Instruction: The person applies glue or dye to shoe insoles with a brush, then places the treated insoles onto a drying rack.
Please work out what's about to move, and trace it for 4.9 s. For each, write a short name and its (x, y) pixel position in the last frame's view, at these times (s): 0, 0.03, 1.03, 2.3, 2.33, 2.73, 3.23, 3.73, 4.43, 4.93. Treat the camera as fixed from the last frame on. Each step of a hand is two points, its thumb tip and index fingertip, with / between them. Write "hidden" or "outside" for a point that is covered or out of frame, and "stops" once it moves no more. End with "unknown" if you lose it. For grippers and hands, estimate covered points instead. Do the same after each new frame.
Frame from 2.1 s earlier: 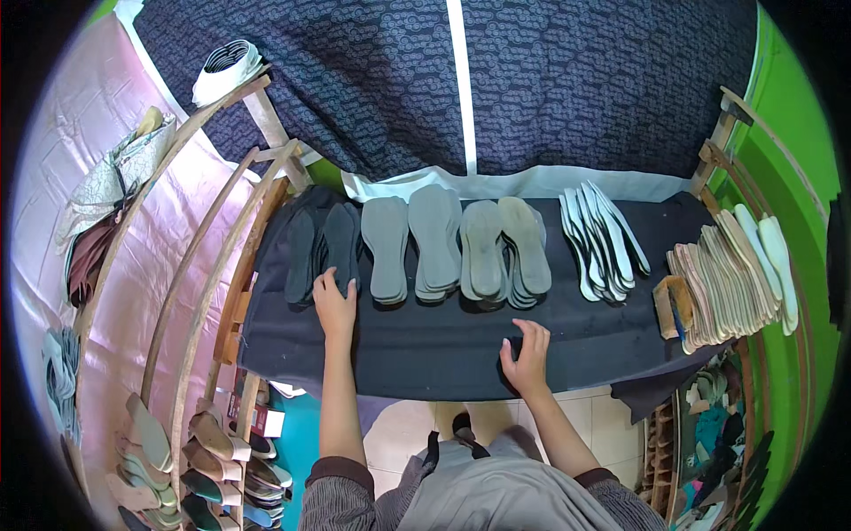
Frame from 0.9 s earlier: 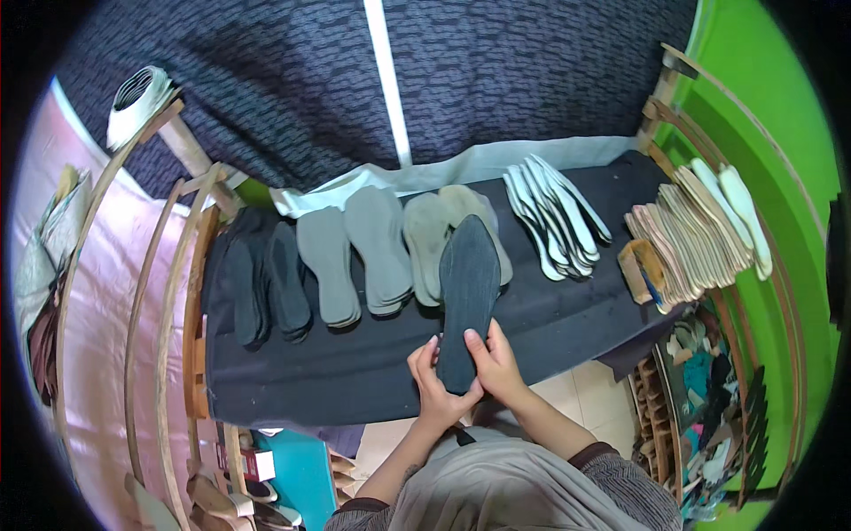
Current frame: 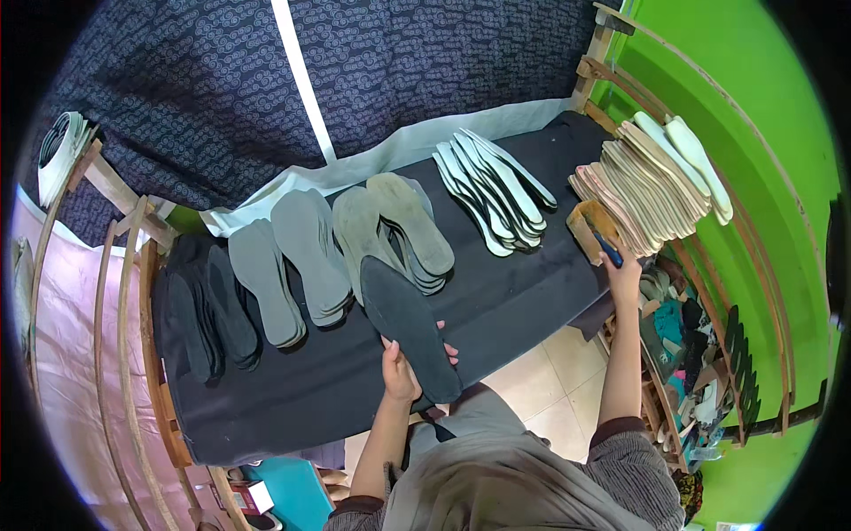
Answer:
blue-handled brush: (605, 244) (607, 245) (448, 354) (419, 278) (422, 292) (420, 328) (431, 297) (442, 303) (438, 329) (422, 342)
left hand: (390, 338)/(431, 320) (389, 339)/(430, 320) (377, 332)/(413, 308) (388, 331)/(426, 313) (387, 332)/(426, 315) (382, 330)/(421, 314) (386, 332)/(430, 318) (388, 334)/(430, 318) (374, 334)/(418, 312) (359, 342)/(404, 310)
right hand: (603, 255)/(612, 242) (604, 253)/(612, 242) (455, 367)/(446, 349) (428, 311)/(411, 293) (429, 322)/(412, 305) (440, 340)/(414, 329) (440, 314)/(426, 297) (447, 318)/(438, 300) (438, 353)/(432, 333) (428, 365)/(420, 346)

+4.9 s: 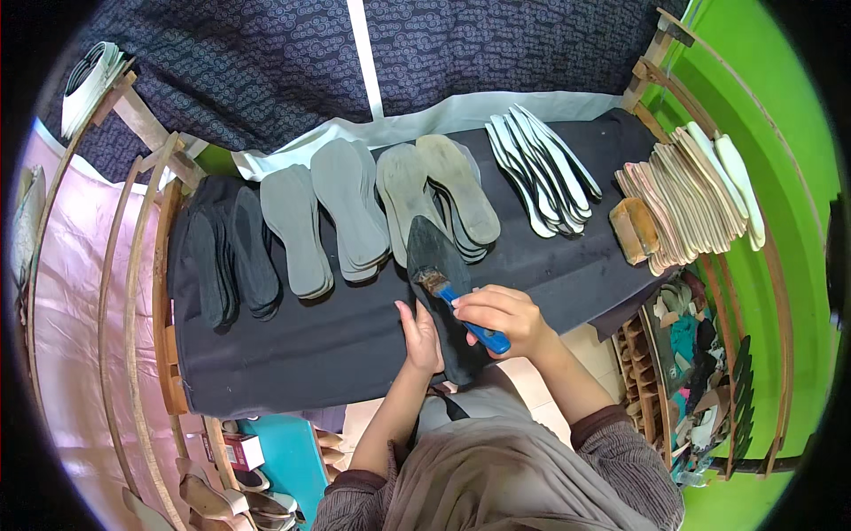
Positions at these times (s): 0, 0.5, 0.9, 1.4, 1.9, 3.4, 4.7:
black pointed insole: (444, 300) (449, 300) (450, 301) (450, 302) (447, 304) (444, 302) (423, 296)
blue-handled brush: (461, 309) (471, 332) (480, 332) (493, 287) (479, 298) (496, 297) (472, 345)
left hand: (390, 302)/(443, 275) (395, 302)/(445, 282) (396, 301)/(447, 279) (415, 295)/(463, 289) (414, 296)/(464, 287) (413, 297)/(463, 293) (390, 296)/(431, 275)
right hand: (464, 335)/(462, 313) (469, 345)/(464, 324) (488, 340)/(481, 324) (496, 309)/(492, 291) (492, 312)/(479, 297) (502, 304)/(494, 288) (475, 355)/(467, 339)

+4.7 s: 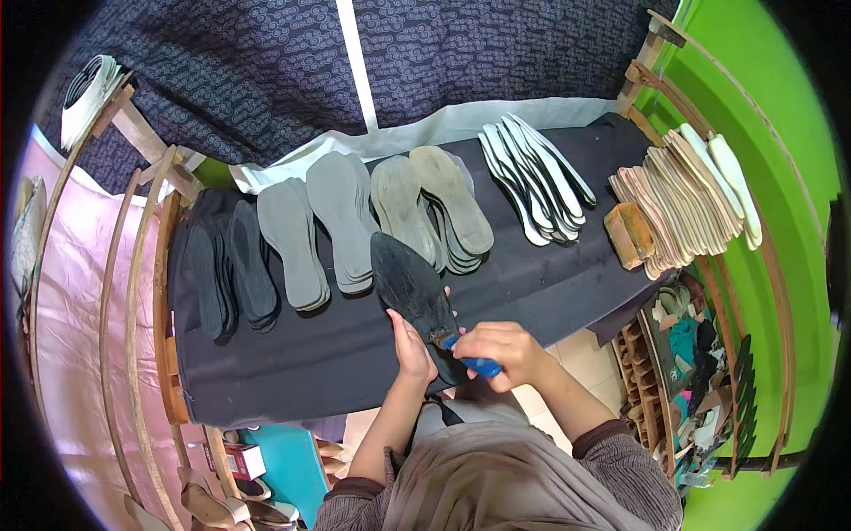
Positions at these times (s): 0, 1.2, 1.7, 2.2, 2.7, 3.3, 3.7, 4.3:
blue-handled brush: (467, 354) (475, 356) (476, 359) (476, 365) (478, 375) (484, 354) (486, 354) (482, 335)
left hand: (386, 307)/(426, 285) (398, 306)/(440, 289) (395, 305)/(435, 287) (394, 304)/(443, 288) (388, 303)/(438, 285) stops
right hand: (470, 364)/(462, 349) (479, 366)/(468, 351) (482, 368)/(475, 354) (481, 376)/(468, 361) (479, 387)/(472, 371) (484, 370)/(481, 354) (491, 364)/(484, 350) (487, 351)/(478, 336)

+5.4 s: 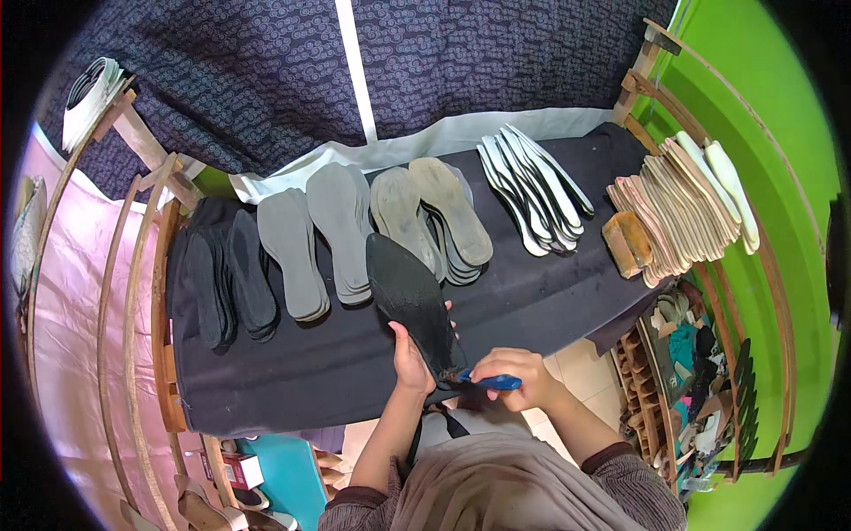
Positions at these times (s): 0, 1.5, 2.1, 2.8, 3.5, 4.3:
black pointed insole: (416, 307) (410, 308) (406, 311) (420, 313) (591, 338) (740, 375)
blue-handled brush: (480, 381) (495, 368) (492, 365) (575, 279) (640, 262) hidden
left hand: (385, 320)/(435, 301) (379, 319)/(425, 297) (373, 319)/(414, 293) (376, 318)/(425, 302) (509, 323)/(554, 311) (708, 355)/(711, 367)
right hand: (491, 383)/(482, 373) (495, 376)/(494, 364) (494, 375)/(487, 365) (571, 294)/(578, 279) (626, 281)/(639, 256) (690, 413)/(718, 399)

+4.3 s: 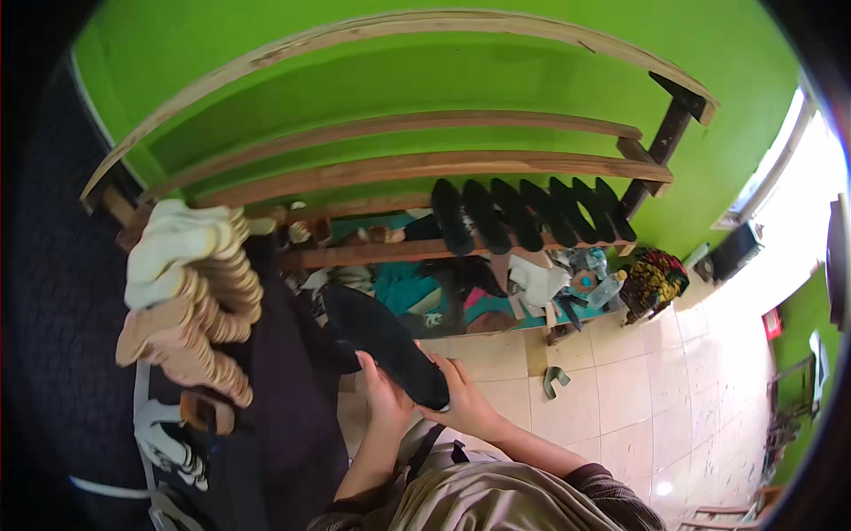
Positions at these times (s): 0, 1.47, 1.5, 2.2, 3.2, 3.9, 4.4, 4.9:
black pointed insole: (384, 342) (417, 236) (415, 236) (413, 223) stops
left hand: (356, 351)/(389, 332) (398, 227)/(394, 228) (397, 230)/(392, 228) (383, 386)/(380, 381) outside outside unknown
right hand: (419, 409)/(432, 351) (424, 268)/(444, 239) (427, 268)/(444, 241) (426, 367)/(422, 345) outside/(225, 523) (234, 527)/(221, 518) outside outside

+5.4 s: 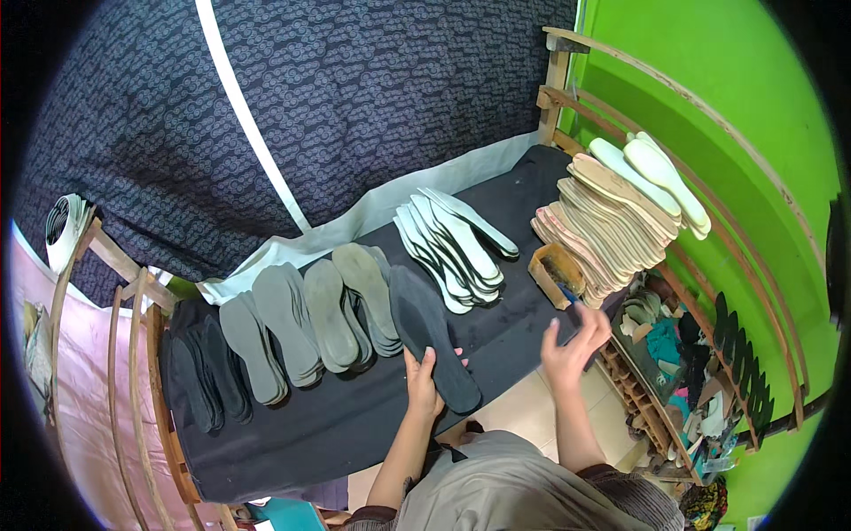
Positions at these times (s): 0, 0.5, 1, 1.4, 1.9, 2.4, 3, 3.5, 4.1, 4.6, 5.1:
blue-handled brush: (564, 287) (568, 282) (546, 277) (453, 351) (454, 359) (448, 316) (440, 352) (447, 304) (445, 323) (446, 297) (462, 330)
left hand: (429, 349)/(417, 331) (431, 350)/(424, 332) (403, 357)/(447, 339) (409, 355)/(441, 337) (410, 356)/(439, 339) (411, 356)/(446, 340) (402, 361)/(438, 345) stops
right hand: (549, 325)/(572, 304) (571, 295)/(576, 284) (551, 294)/(555, 278) (455, 357)/(454, 343) (459, 370)/(451, 360) (461, 339)/(449, 327) (465, 359)/(442, 352) (457, 330)/(447, 319) (457, 349)/(445, 334) (457, 326)/(450, 313) (466, 343)/(462, 329)

